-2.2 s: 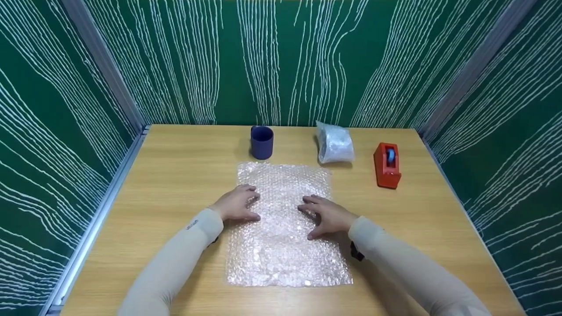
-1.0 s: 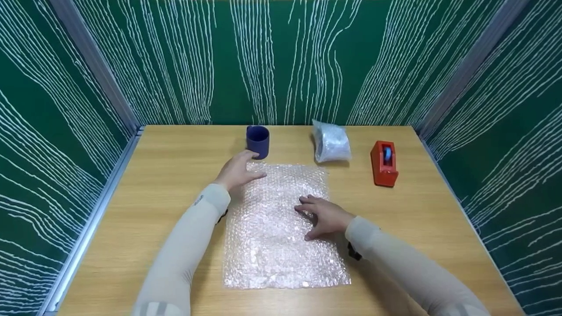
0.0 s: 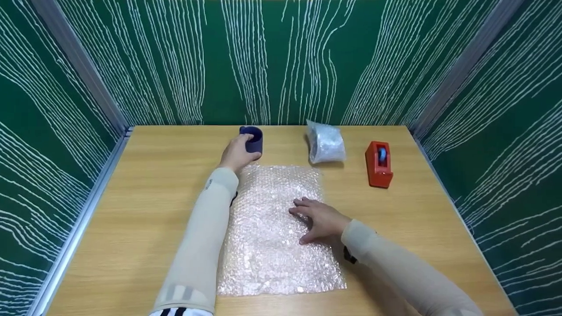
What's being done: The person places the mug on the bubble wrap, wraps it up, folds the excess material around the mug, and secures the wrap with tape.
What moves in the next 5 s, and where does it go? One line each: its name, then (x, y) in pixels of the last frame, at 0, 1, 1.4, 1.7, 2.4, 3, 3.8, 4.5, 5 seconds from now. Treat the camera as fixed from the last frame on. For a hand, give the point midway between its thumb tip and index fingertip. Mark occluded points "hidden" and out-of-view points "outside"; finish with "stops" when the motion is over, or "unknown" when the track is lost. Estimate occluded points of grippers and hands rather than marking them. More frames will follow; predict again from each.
dark blue mug: (253, 140) (254, 145) (251, 146) (251, 146) (252, 146) (250, 147) (264, 160) (269, 186) (277, 199)
left hand: (268, 143) (265, 146) (261, 138) (261, 141) (263, 140) (263, 140) (276, 154) (282, 180) (290, 197)
right hand: (307, 225) (307, 225) (306, 226) (306, 226) (307, 225) (307, 225) (307, 224) (309, 216) (313, 211)

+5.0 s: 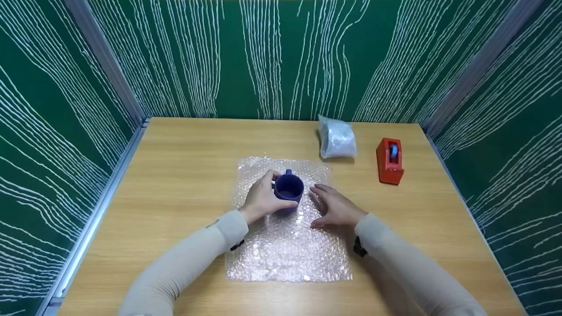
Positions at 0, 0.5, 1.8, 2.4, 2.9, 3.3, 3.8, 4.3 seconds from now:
left hand: (301, 190) (301, 195) (275, 177) (258, 171) (255, 169) (250, 164) (264, 160) (279, 161)
right hand: (323, 204) (324, 206) (313, 194) (302, 194) (300, 193) (300, 193) (300, 193) (298, 189)

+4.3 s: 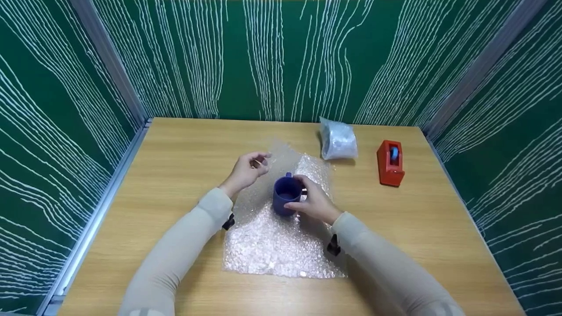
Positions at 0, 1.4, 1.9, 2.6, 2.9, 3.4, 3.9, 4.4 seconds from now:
left hand: (281, 161) (275, 186) (280, 186) (299, 180) (300, 181) (296, 181) (290, 179) (286, 176)
right hand: (300, 190) (309, 188) (309, 197) (316, 200) (323, 204) (333, 224) (341, 242) (339, 246)

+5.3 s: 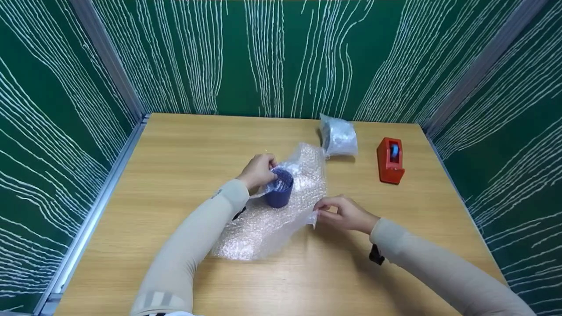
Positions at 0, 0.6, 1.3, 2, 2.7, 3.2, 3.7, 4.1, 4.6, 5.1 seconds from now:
bubble wrap sheet: (277, 211) (272, 206) (273, 197) (273, 194) (272, 194) (270, 193) (270, 194) (270, 193) (271, 192) (275, 192)
right hand: (326, 212) (318, 191) (307, 172) (303, 165) (300, 163) (295, 174) (289, 187) (289, 189) (291, 191) (298, 182)

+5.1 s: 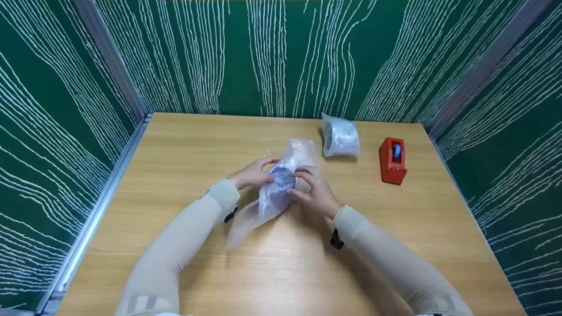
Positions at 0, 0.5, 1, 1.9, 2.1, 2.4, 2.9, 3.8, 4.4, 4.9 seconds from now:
right hand: (300, 182) (309, 176) (310, 165) (298, 169) (298, 170) (299, 171) (303, 170) (319, 164) (314, 163) (313, 168)

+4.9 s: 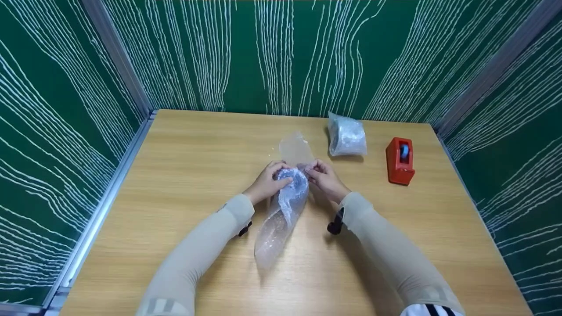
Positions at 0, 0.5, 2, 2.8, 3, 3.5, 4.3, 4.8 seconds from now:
left hand: (303, 174) (301, 170) (294, 172) (298, 182) (296, 185) (297, 193) (298, 192) (300, 189)
right hand: (319, 168) (316, 164) (310, 172) (309, 173) (309, 175) (308, 181) (303, 183) (304, 184)

